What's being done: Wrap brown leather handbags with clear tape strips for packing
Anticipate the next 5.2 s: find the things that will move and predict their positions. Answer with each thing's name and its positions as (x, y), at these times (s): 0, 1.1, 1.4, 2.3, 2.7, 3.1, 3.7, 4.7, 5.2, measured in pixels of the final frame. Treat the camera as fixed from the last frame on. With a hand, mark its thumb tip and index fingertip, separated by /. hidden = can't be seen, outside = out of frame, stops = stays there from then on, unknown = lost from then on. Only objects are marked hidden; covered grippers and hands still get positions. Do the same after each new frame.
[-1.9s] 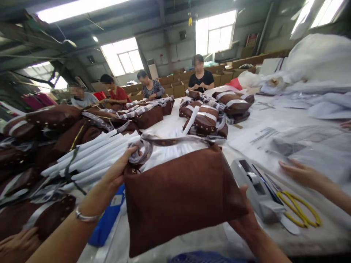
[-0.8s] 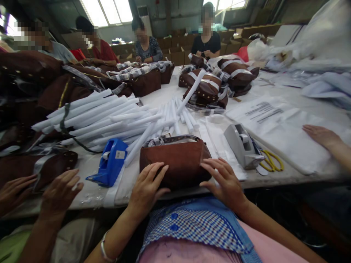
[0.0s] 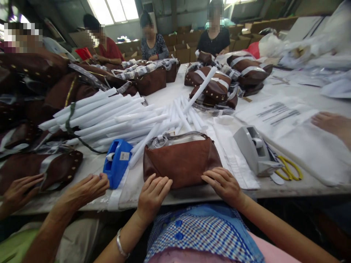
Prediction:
brown leather handbag: (181, 162) (181, 157) (180, 156) (180, 156) (180, 156) (180, 156) (180, 156) (182, 153) (182, 156)
left hand: (165, 186)/(171, 181) (176, 179)/(183, 174) (179, 182)/(184, 178) (161, 184)/(167, 181) (162, 185)/(167, 183) (162, 183)/(165, 181) (161, 179)/(166, 179) (185, 177)/(189, 166) (187, 179)/(189, 165)
right hand: (211, 180)/(202, 177) (211, 176)/(204, 170) (222, 185)/(197, 187) (192, 174)/(186, 174) (168, 182)/(159, 181) (161, 187)/(153, 185) (205, 170)/(200, 179) (194, 181)/(192, 183) (170, 140)/(172, 140)

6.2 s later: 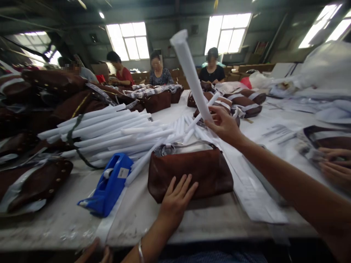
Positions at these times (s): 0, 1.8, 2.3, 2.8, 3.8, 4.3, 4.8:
brown leather handbag: (190, 174) (191, 173) (191, 175) (192, 176) (189, 155) (188, 154) (185, 150)
white foam roll: (193, 79) (209, 198) (216, 197) (224, 198) (210, 166) (206, 162) (198, 157)
translucent wrapping strip: hidden hidden hidden hidden (239, 189) (226, 223) (215, 214)
left hand: (186, 197)/(197, 185) (177, 200)/(191, 187) (185, 199)/(194, 188) (188, 200)/(196, 190) (179, 178)/(188, 165) (179, 175)/(184, 162) (174, 175)/(176, 161)

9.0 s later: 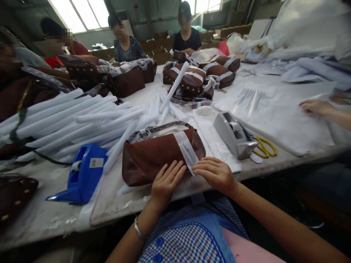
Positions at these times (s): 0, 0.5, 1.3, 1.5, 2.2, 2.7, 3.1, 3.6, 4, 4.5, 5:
right hand: (200, 173)/(193, 173) (200, 177)/(192, 176) (196, 170)/(190, 165) (195, 167)/(190, 165) (210, 195)/(196, 189) (207, 195)/(199, 195) (205, 184)/(196, 183) (192, 159)/(189, 159) (188, 158)/(190, 156) (220, 144)/(217, 138) (243, 133)/(243, 135)

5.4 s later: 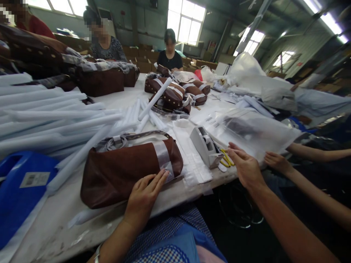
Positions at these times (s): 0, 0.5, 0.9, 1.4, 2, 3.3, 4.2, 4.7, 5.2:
brown leather handbag: (132, 172) (132, 173) (134, 168) (132, 169) (134, 168) (139, 167) (129, 158) (132, 155) (133, 153)
white foam roll: (84, 217) (86, 218) (87, 216) (84, 217) (82, 218) (182, 170) (151, 171) (148, 170) (148, 169)
translucent wrapping strip: (164, 161) (164, 161) (163, 159) (161, 155) (162, 158) (162, 161) (149, 148) (157, 143) (159, 146)
piece of clear tape: (226, 150) (222, 167) (190, 181) (163, 165) (165, 165) hidden hidden hidden hidden
left hand: (153, 187)/(167, 173) (152, 186)/(166, 171) (155, 183)/(165, 168) (156, 185)/(164, 171) (158, 183)/(164, 174) (113, 207)/(125, 194) (109, 199)/(110, 187) (113, 187)/(120, 175) (111, 184)/(120, 172)
right hand: (228, 151)/(227, 151) (224, 166)/(223, 166) (196, 183)/(192, 184) (167, 167)/(169, 166) (163, 144)/(166, 140) (170, 194)/(162, 189) (125, 214)/(120, 185) (183, 171)/(178, 162) (183, 168)/(180, 162)

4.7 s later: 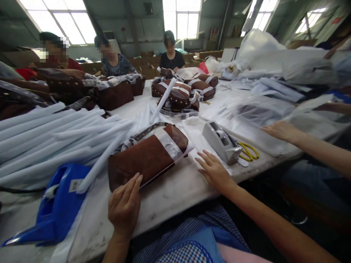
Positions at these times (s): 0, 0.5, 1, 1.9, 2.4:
brown leather handbag: (148, 158) (149, 156) (147, 142) (139, 138) (154, 142)
white foam roll: (165, 170) (165, 170) (155, 148) (146, 142) (166, 150)
translucent wrapping strip: (169, 145) (171, 147) (156, 126) (145, 120) (165, 127)
translucent wrapping strip: (202, 159) (203, 163) (191, 159) (163, 187) hidden
left hand: (136, 188)/(140, 177) (134, 185)/(139, 174) (132, 176)/(124, 165) (126, 175)/(115, 166) (130, 187)/(123, 179)
right hand: (199, 169)/(192, 161) (199, 166)/(195, 160) (191, 175)/(185, 176) (151, 186)/(146, 172) unknown

